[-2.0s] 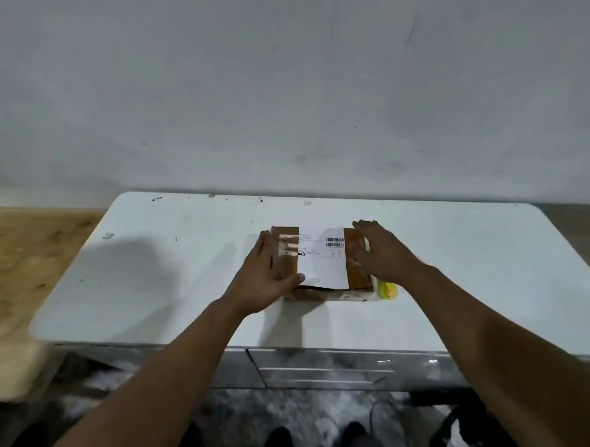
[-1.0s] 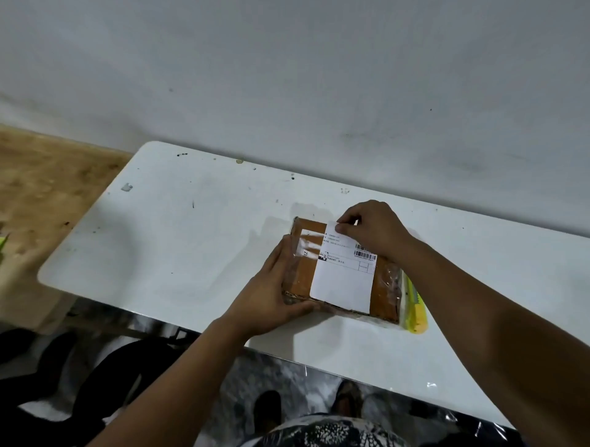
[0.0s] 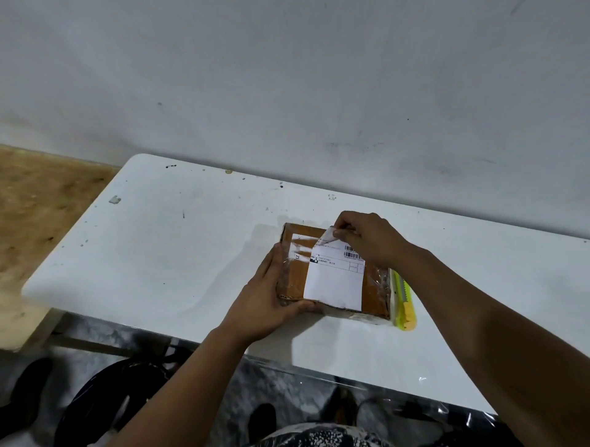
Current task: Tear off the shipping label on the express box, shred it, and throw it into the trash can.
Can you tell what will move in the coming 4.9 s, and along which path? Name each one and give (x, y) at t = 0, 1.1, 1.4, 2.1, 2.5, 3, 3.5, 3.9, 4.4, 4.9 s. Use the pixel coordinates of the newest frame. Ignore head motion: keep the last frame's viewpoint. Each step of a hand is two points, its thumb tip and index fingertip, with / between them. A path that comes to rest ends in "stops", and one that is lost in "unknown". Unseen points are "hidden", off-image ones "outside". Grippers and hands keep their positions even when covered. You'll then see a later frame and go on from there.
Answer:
brown cardboard box: (334, 273) (336, 266) (335, 266) (337, 261) (336, 260) (337, 260) (338, 257) (335, 247) (340, 249) (347, 245)
white paper shipping label: (336, 271) (338, 265) (338, 265) (338, 265) (342, 264) (340, 263) (340, 264) (342, 264) (350, 271) (352, 269)
left hand: (321, 302)/(290, 234) (321, 297)/(288, 231) (323, 299)/(289, 232) (321, 297)/(311, 229) (323, 296)/(295, 218) (321, 297)/(299, 220) (323, 292)/(293, 217) (325, 282)/(291, 215) (328, 282)/(294, 211) (337, 281)/(310, 205)
right hand: (337, 230)/(335, 232) (353, 227)/(357, 232) (349, 237)/(352, 232) (349, 235)/(353, 238) (356, 235)/(367, 241) (367, 236)/(354, 228) (372, 242)/(355, 240) (373, 249)/(364, 242) (385, 271)/(378, 260) (383, 274)/(376, 261)

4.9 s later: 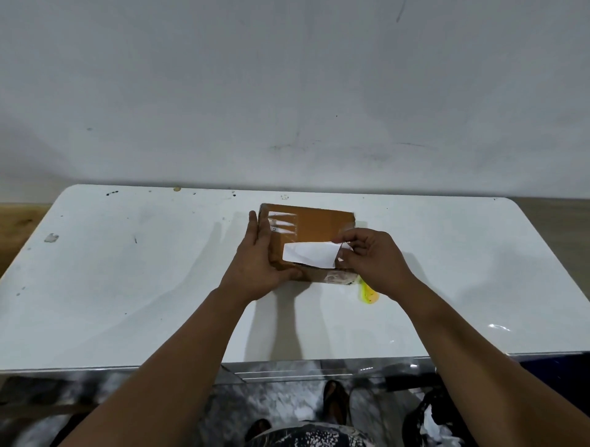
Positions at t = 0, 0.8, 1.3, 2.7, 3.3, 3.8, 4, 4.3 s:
brown cardboard box: (308, 240) (309, 238) (296, 228) (268, 219) (268, 219) hidden hidden hidden
white paper shipping label: (313, 254) (332, 257) (372, 243) (513, 379) outside outside outside outside
left hand: (303, 271)/(264, 205) (298, 266)/(269, 211) (295, 261)/(261, 203) (519, 345)/(518, 355) outside outside outside outside
right hand: (341, 255)/(333, 243) (359, 261)/(356, 250) (407, 251)/(410, 233) (530, 358)/(529, 351) outside outside outside outside

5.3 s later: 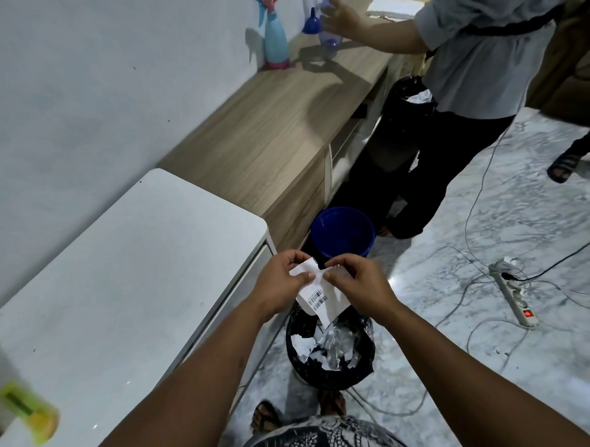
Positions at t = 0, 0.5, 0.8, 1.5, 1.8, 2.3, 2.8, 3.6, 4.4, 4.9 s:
white paper shipping label: (320, 291) (314, 292) (306, 289) (320, 280) (315, 281) (315, 289) (319, 287) (344, 262) (323, 308) (328, 328)
left hand: (313, 273)/(312, 261) (309, 267)/(304, 265) (300, 262)/(295, 261) (306, 254)/(305, 258) (315, 270)/(305, 257) (319, 269)/(319, 271) (321, 264)/(322, 273) (293, 254)/(303, 261) (323, 305)/(319, 306) (319, 327)/(321, 317)
right hand: (325, 271)/(325, 264) (317, 275)/(320, 277) (317, 285)/(319, 285) (333, 272)/(337, 262) (326, 278)/(339, 267) (321, 275)/(321, 280) (328, 277)/(327, 276) (349, 250)/(350, 250) (327, 317)/(332, 312) (340, 332)/(341, 331)

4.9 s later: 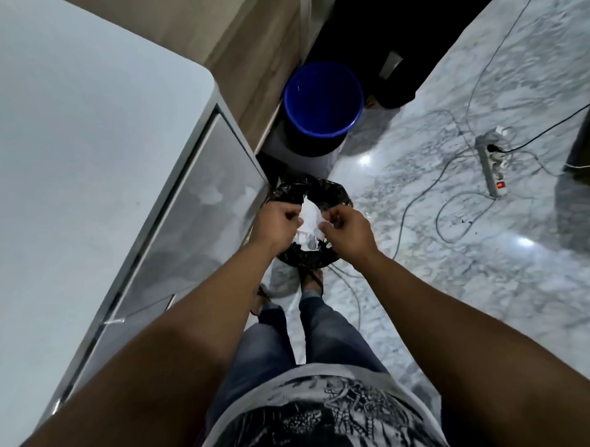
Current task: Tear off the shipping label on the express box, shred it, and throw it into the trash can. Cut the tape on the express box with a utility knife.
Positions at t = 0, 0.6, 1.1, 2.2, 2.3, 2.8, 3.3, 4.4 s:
white paper shipping label: (310, 219) (315, 219) (311, 215) (300, 243) (300, 243) hidden hidden hidden
left hand: (299, 219)/(301, 207) (300, 215)/(306, 204) (296, 212)/(297, 213) (252, 189)/(256, 179) (224, 175)/(228, 163) outside outside outside
right hand: (323, 222)/(325, 221) (332, 220)/(326, 219) (331, 223)/(325, 216) (294, 180)/(287, 170) (268, 162)/(259, 153) (21, 207)/(3, 212) outside outside

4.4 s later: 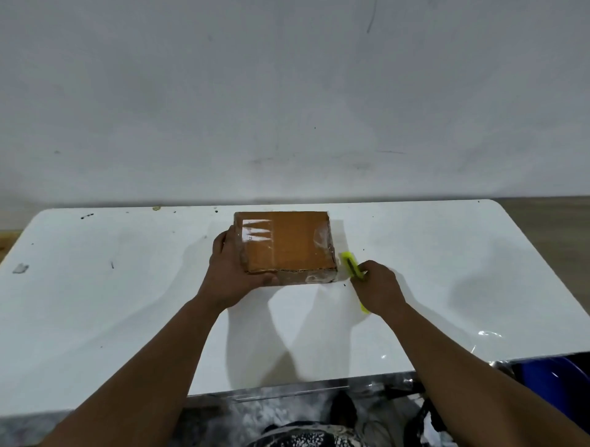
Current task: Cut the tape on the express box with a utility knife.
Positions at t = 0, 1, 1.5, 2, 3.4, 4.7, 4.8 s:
yellow utility knife: (357, 275) (350, 241) (351, 233) (344, 237) (352, 253) (353, 250) (351, 246)
left hand: (279, 279)/(247, 224) (282, 278)/(243, 214) (282, 282)/(240, 217) (281, 280)/(238, 218) (282, 283)/(250, 225) (294, 280)/(253, 237) (293, 280)/(250, 235)
right hand: (354, 278)/(358, 272) (353, 258)/(356, 228) (354, 237)/(353, 232) (347, 240)/(345, 244) (362, 263)/(363, 269) (355, 258)/(348, 244) (353, 255)/(345, 241)

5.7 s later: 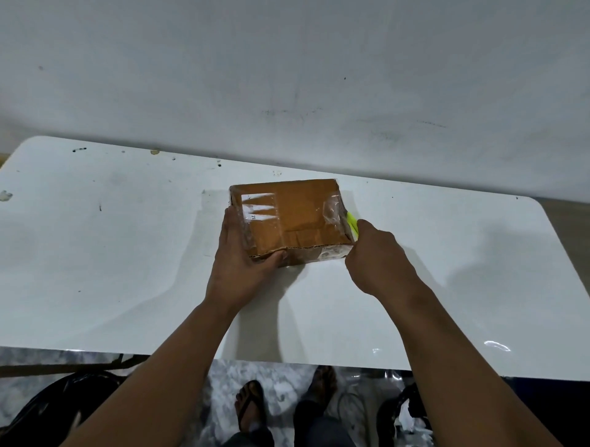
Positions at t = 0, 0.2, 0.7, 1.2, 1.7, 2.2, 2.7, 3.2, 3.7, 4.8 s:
yellow utility knife: (354, 226) (358, 238) (355, 226) (355, 219) (335, 224) (273, 248) (267, 243) (271, 258) (277, 268) (330, 224)
left hand: (289, 249)/(242, 199) (287, 249)/(239, 198) (294, 255)/(248, 199) (285, 289)/(230, 203) (279, 283)/(226, 201) (276, 279)/(229, 205) (277, 277)/(229, 204) (277, 280)/(231, 203) (276, 282)/(231, 203) (242, 221)/(245, 200)
right hand: (358, 247)/(356, 242) (368, 257)/(364, 256) (360, 242)/(347, 225) (360, 238)/(350, 218) (338, 237)/(328, 202) (277, 252)/(258, 231) (269, 247)/(255, 235) (276, 263)/(257, 259) (286, 272)/(278, 274) (333, 236)/(330, 203)

